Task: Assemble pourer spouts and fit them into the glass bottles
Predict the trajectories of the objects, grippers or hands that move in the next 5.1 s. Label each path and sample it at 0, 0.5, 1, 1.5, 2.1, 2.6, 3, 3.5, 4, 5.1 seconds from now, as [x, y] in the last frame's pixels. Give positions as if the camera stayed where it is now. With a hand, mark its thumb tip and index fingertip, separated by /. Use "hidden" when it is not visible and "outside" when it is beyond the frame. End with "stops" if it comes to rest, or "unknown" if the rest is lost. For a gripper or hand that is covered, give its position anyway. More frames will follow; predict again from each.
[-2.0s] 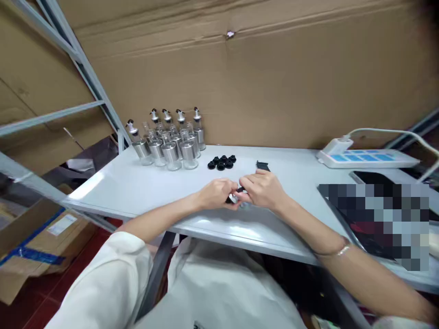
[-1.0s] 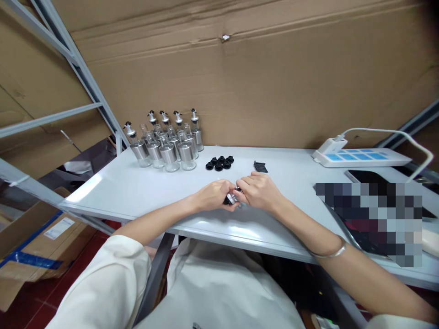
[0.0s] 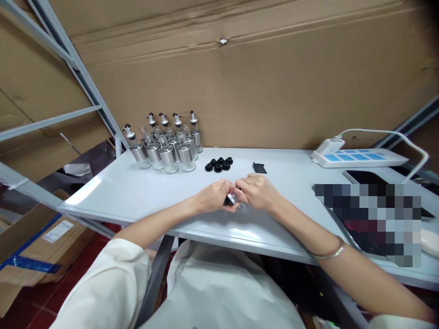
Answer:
silver pourer spout: [233, 199] [232, 197] [231, 197] [232, 196] [222, 184] [223, 187] stops
black spout collar: [228, 201] [228, 199] [227, 199] [227, 199] [217, 189] stops
black spout lever: hidden hidden hidden hidden [265, 163] [262, 171] [262, 174] [260, 170] [257, 166] [256, 167]
left hand: [238, 204]/[231, 194] [237, 204]/[228, 193] [237, 202]/[228, 192] [236, 202]/[228, 192] [229, 188]/[222, 184] [231, 191]/[226, 185] stops
right hand: [233, 189]/[241, 195] [234, 187]/[240, 193] [234, 186]/[237, 192] [233, 185]/[235, 195] [264, 153]/[263, 162] [268, 172]/[263, 173] [274, 170]/[262, 170] [270, 170]/[261, 164] [262, 170]/[253, 157] [264, 171]/[252, 158]

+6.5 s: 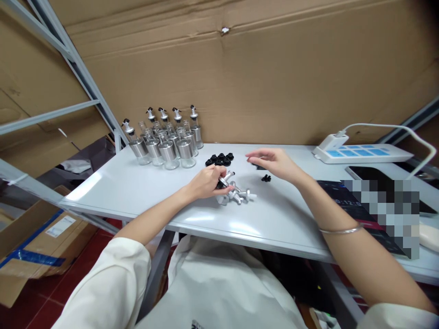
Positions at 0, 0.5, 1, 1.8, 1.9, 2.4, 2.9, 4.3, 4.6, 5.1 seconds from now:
silver pourer spout: [225, 180] [227, 180] [225, 178] [226, 180] [226, 180] [226, 180] [226, 180] [229, 181] [238, 172] [235, 176]
black spout collar: [220, 185] [221, 183] [221, 183] [220, 183] [220, 184] [220, 184] [221, 184] [224, 182] [233, 173] [229, 175]
small black spout cap: [233, 173] [235, 174] [246, 167] [260, 173] [261, 173] [262, 174] [263, 177] hidden hidden hidden
left hand: [232, 188]/[226, 176] [233, 188]/[225, 177] [234, 187]/[224, 177] [233, 189]/[224, 179] [233, 189]/[224, 179] [233, 189]/[224, 178] [233, 189]/[224, 180] [234, 190]/[228, 174] [230, 179]/[227, 172] [229, 179]/[229, 173]
right hand: [250, 159]/[245, 159] [235, 174]/[239, 180] [246, 170]/[246, 168] [263, 172]/[259, 175] [264, 172]/[260, 176] [262, 169]/[260, 176] [259, 165]/[260, 178] [233, 181]/[231, 179] [240, 170]/[240, 174] [236, 177]/[246, 187]

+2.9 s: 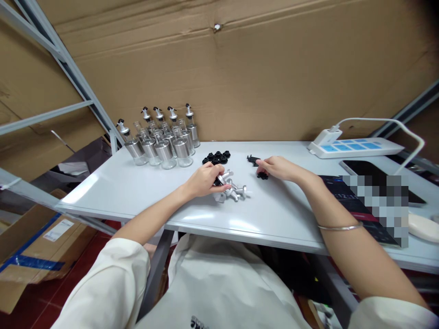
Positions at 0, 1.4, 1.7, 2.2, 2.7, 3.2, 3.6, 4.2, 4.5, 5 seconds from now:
silver pourer spout: [223, 178] [226, 178] [234, 169] [231, 174] [228, 177] [225, 167] [225, 167] [227, 166] [229, 168] [232, 167]
black spout collar: [217, 182] [220, 179] [229, 170] [225, 173] [224, 176] [222, 166] [221, 166] [222, 166] [225, 168] [227, 167]
left hand: [230, 186]/[221, 177] [231, 188]/[225, 172] [227, 176]/[223, 170] [226, 177]/[225, 171] [223, 176]/[220, 173] [222, 164]/[220, 168] [222, 160]/[215, 172] [224, 161]/[216, 174] [225, 166]/[221, 175] [226, 169]/[224, 167]
right hand: [255, 161]/[257, 174] [229, 179]/[227, 177] [236, 168]/[236, 172] [232, 174]/[243, 184] [228, 176]/[241, 187] [226, 170]/[232, 178] [227, 170]/[231, 172] [230, 168]/[233, 173] [231, 167]/[238, 176] [233, 162]/[245, 175]

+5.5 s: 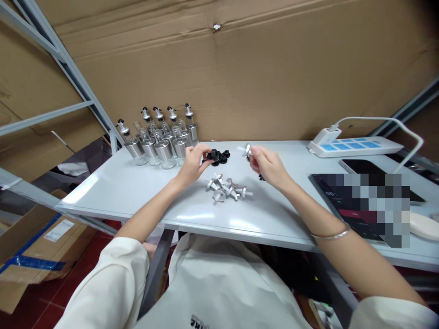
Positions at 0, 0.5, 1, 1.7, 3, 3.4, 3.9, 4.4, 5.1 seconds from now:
silver pourer spout: [248, 150] [250, 146] [238, 168] [235, 179] hidden hidden hidden hidden hidden
black spout collar: [208, 156] [210, 158] [212, 165] stops
silver pourer spout with black collar: [123, 128] [123, 128] [123, 128] [123, 128] [123, 128] [121, 128] [119, 131] [117, 126] [87, 144]
black spout lever: [119, 122] [119, 122] [119, 122] [119, 122] [119, 122] [119, 122] [117, 126] [115, 120] [87, 138]
left hand: [213, 159]/[211, 154] [203, 165]/[212, 164] [208, 169]/[215, 163] [206, 166]/[215, 162] [183, 150]/[185, 146] [127, 130]/[113, 126] [126, 130]/[124, 131] [121, 123]/[121, 124] [91, 144]/[90, 142]
right hand: [251, 145]/[254, 164] [254, 144]/[253, 158] [241, 167]/[241, 176] [239, 179]/[243, 187] [247, 185]/[253, 187] [245, 179]/[251, 181] [246, 178]/[248, 180] [241, 174]/[245, 180] [240, 172]/[246, 179]

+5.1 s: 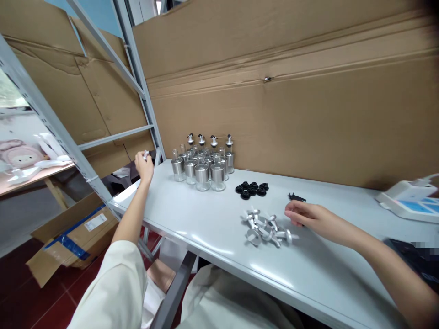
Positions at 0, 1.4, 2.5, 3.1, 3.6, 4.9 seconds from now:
silver pourer spout with black collar: [145, 156] [216, 202] [262, 197] [261, 188] stops
black spout lever: [146, 152] [219, 203] [289, 196] [310, 208] [302, 205] [299, 201]
left hand: [147, 157]/[147, 155] [209, 207]/[213, 205] [279, 202]/[267, 199] [267, 189]/[259, 186] [272, 193]/[267, 187] [271, 192]/[266, 187]
right hand: [284, 212]/[290, 221] [287, 211]/[291, 217] [296, 202]/[296, 200] [323, 212]/[315, 209] [320, 211]/[306, 212] [306, 205]/[294, 197]

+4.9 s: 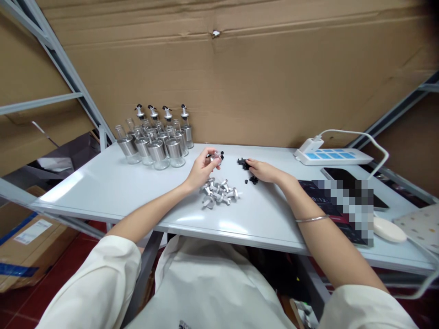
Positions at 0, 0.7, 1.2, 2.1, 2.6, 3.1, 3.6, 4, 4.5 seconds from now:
silver pourer spout with black collar: [214, 158] [214, 158] [214, 157] [214, 156] [214, 157] [214, 158] [220, 162] [222, 169] [222, 171]
left hand: [221, 159]/[217, 156] [221, 160]/[217, 156] [220, 159]/[217, 156] [220, 159]/[215, 155] [219, 159]/[216, 155] [220, 160]/[217, 156] [226, 164]/[221, 161] [230, 175]/[228, 167] [227, 173]/[228, 172]
right hand: [250, 167]/[243, 163] [250, 169]/[242, 161] [251, 169]/[244, 163] [251, 168]/[249, 164] [251, 168]/[246, 160] [249, 168]/[242, 162] [241, 159]/[237, 159] [232, 168]/[234, 170] [231, 170]/[232, 177]

